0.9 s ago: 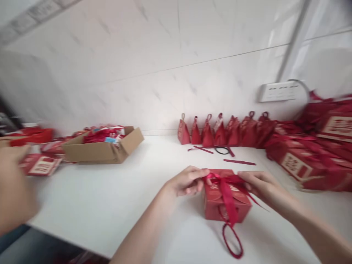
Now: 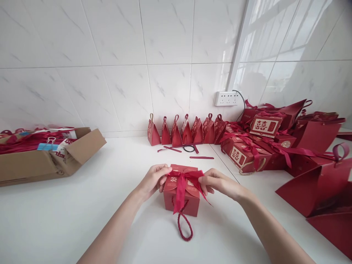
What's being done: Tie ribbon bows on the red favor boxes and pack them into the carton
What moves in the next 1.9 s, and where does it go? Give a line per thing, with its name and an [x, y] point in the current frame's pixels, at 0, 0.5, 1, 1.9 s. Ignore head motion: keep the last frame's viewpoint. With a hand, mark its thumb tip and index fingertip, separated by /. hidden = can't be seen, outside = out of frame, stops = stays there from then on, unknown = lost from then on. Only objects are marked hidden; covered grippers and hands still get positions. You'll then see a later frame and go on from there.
red favor box with ribbon bow: [182, 190] [183, 188] [183, 189] [184, 179]
right hand: [196, 176]/[208, 194] [194, 170]/[204, 181] [198, 175]/[207, 182] [194, 194]/[192, 153]

